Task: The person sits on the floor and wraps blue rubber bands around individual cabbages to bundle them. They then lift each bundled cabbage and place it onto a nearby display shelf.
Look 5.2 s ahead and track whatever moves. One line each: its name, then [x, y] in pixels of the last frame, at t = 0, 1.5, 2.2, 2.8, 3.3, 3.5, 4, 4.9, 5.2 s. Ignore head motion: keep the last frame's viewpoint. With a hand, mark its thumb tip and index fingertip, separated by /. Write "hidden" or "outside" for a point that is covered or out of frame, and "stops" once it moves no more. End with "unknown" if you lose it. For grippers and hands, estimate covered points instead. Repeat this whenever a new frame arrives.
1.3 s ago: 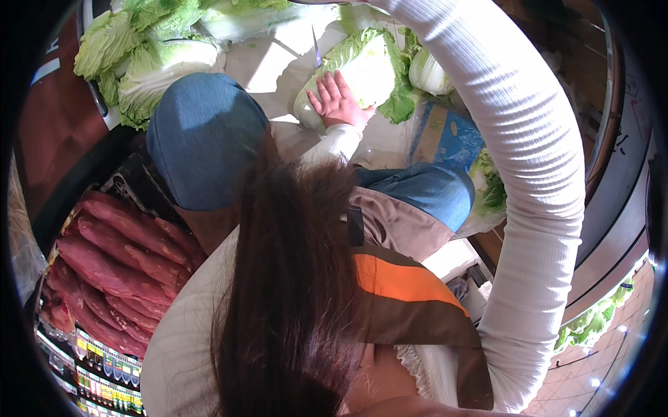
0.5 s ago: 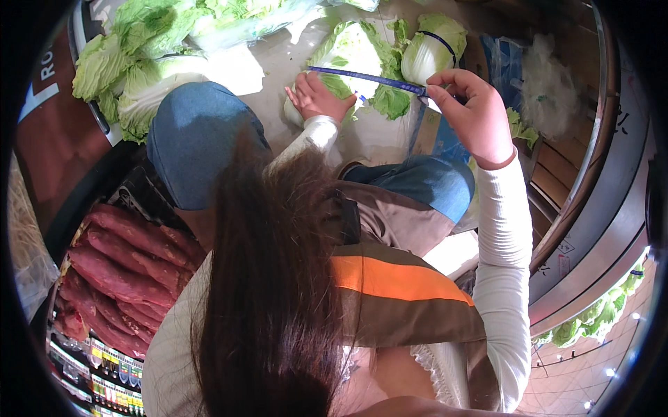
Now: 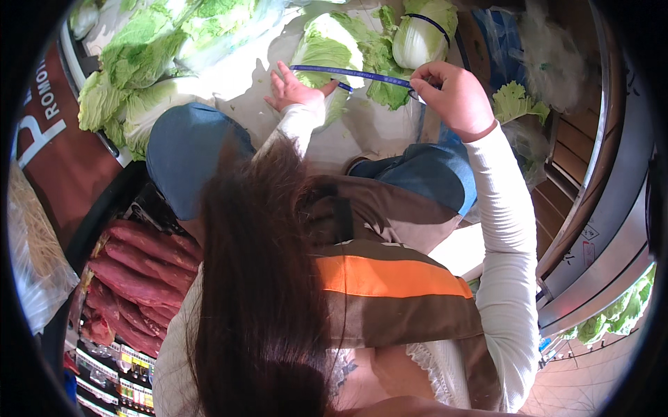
napa cabbage with blue band: [326, 65] [297, 71] [300, 53] [302, 62] [299, 73] [334, 61] [626, 184] hidden hidden
roll of blue tape: [420, 92] [325, 100] [383, 104] [458, 119] hidden hidden hidden hidden hidden
left hand: [336, 83]/[275, 63] [281, 69]/[268, 57] [323, 48]/[283, 27] [303, 47]/[275, 25] [273, 56]/[282, 66] [276, 45]/[294, 60] [527, 92]/[483, 80] unknown
right hand: [415, 83]/[417, 80] [325, 89]/[322, 92] [309, 84]/[312, 83] [467, 104]/[455, 96] [340, 70]/[308, 79] [399, 78]/[365, 78] unknown

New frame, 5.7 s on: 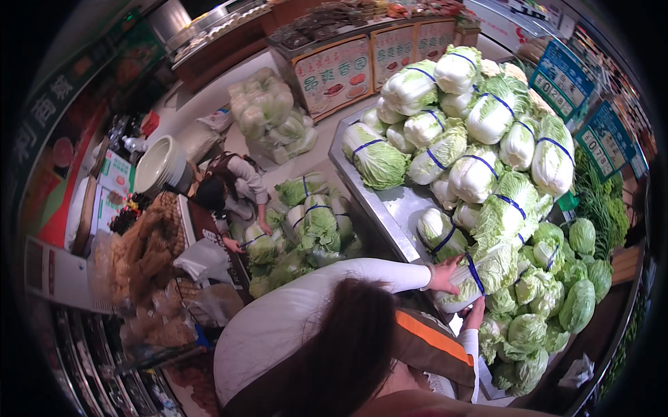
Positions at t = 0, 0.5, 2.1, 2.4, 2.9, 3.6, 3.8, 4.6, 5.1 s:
napa cabbage with blue band: [478, 273] [479, 271] [469, 271] [504, 208] [536, 109] hidden hidden hidden hidden
roll of blue tape: hidden hidden hidden hidden [554, 142] [452, 295] [415, 300] hidden hidden
left hand: [457, 295]/[461, 251] [457, 293]/[461, 249] [438, 290]/[449, 263] [462, 236]/[474, 201] [522, 105]/[508, 107] [325, 243]/[326, 242] [312, 281]/[314, 280] [359, 283]/[357, 285] [386, 280]/[377, 277]
right hand: [483, 296]/[477, 293] [483, 292]/[477, 288] [457, 300]/[466, 295] [489, 249]/[517, 243] [529, 121]/[549, 127] [450, 296]/[449, 282] [414, 305]/[413, 296] [397, 275]/[401, 282] [406, 261]/[405, 269]

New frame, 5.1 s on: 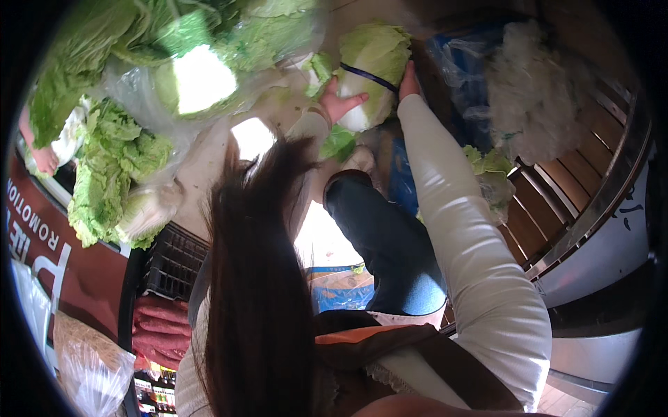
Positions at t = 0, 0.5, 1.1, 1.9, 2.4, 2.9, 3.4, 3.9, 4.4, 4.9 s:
napa cabbage with blue band: [371, 76] [358, 168] outside hidden hidden hidden hidden hidden hidden hidden
left hand: [363, 94]/[330, 76] [344, 220]/[308, 183] outside unknown
right hand: [415, 58]/[394, 66] [412, 172]/[398, 164] outside/[507, 415] unknown

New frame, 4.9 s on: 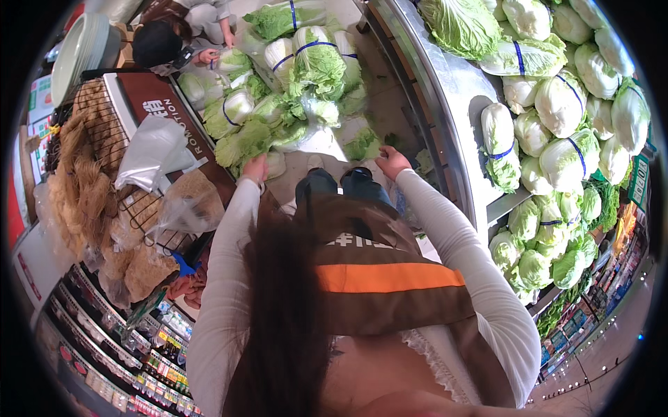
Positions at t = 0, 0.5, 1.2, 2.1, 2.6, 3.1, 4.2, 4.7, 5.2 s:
leafy napa cabbage with blue band: [318, 60] [318, 60] [317, 62] [337, 90] outside outside hidden hidden hidden
pale napa cabbage with blue band: [281, 59] [281, 59] [281, 59] [281, 59] [281, 59] [281, 59] [287, 62] [288, 65] [270, 83]
roll of blue tape: [382, 154] [347, 117] hidden hidden [513, 107] [513, 56] [324, 53] [310, 50] [302, 80]
left hand: [264, 154]/[265, 160] [286, 41]/[285, 48] [316, 31]/[316, 36] [290, 65]/[313, 75] outside outside [273, 66]/[265, 73] [282, 64]/[278, 67] [260, 103]/[278, 99]
right hand: [377, 159]/[383, 148] [350, 92]/[344, 105] [339, 68]/[323, 75] [363, 104]/[379, 110] [541, 46]/[526, 38] [534, 36]/[516, 37] [310, 54]/[323, 49] [294, 53]/[311, 49] [276, 91]/[287, 75]

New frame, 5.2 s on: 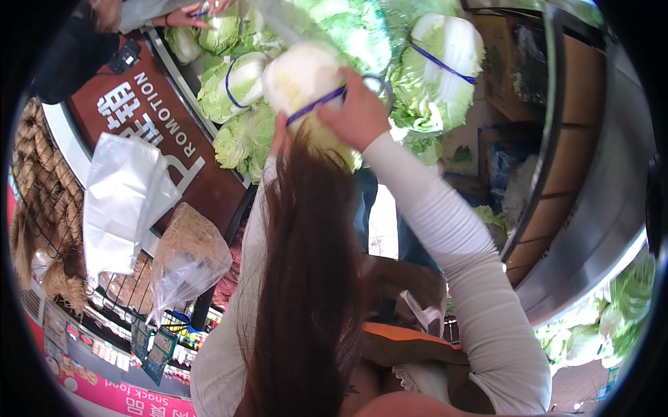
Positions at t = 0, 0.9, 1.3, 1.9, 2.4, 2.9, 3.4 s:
pale napa cabbage with blue band: [311, 99] hidden hidden [553, 369] [550, 385] [561, 379] [559, 378]
roll of blue tape: [374, 96] hidden hidden [567, 345] [562, 344] [564, 341] [566, 340]

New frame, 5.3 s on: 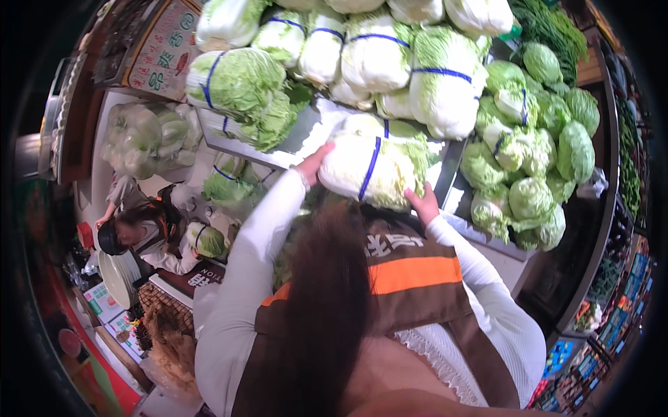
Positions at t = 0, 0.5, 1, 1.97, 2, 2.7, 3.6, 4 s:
pale napa cabbage with blue band: [372, 169] [291, 45] [301, 22] stops
dark-leafed napa cabbage with blue band: [207, 240] [207, 240] [207, 240] [207, 240] [207, 240] [206, 258] [253, 190] [354, 153]
roll of blue tape: hidden outside [375, 54] [365, 66] [366, 80] [210, 209] hidden hidden
left hand: [331, 142]/[343, 144] [244, 112]/[275, 76] [296, 51]/[302, 51] [348, 87]/[298, 66] [347, 91]/[299, 68] [220, 309]/[237, 299] [196, 232]/[210, 207] [307, 143]/[331, 134]
right hand: [403, 188]/[414, 180] outside [344, 73]/[360, 43] [341, 76]/[352, 51] [351, 82]/[356, 59] [186, 209]/[199, 199] [313, 196]/[291, 182] [416, 199]/[393, 179]

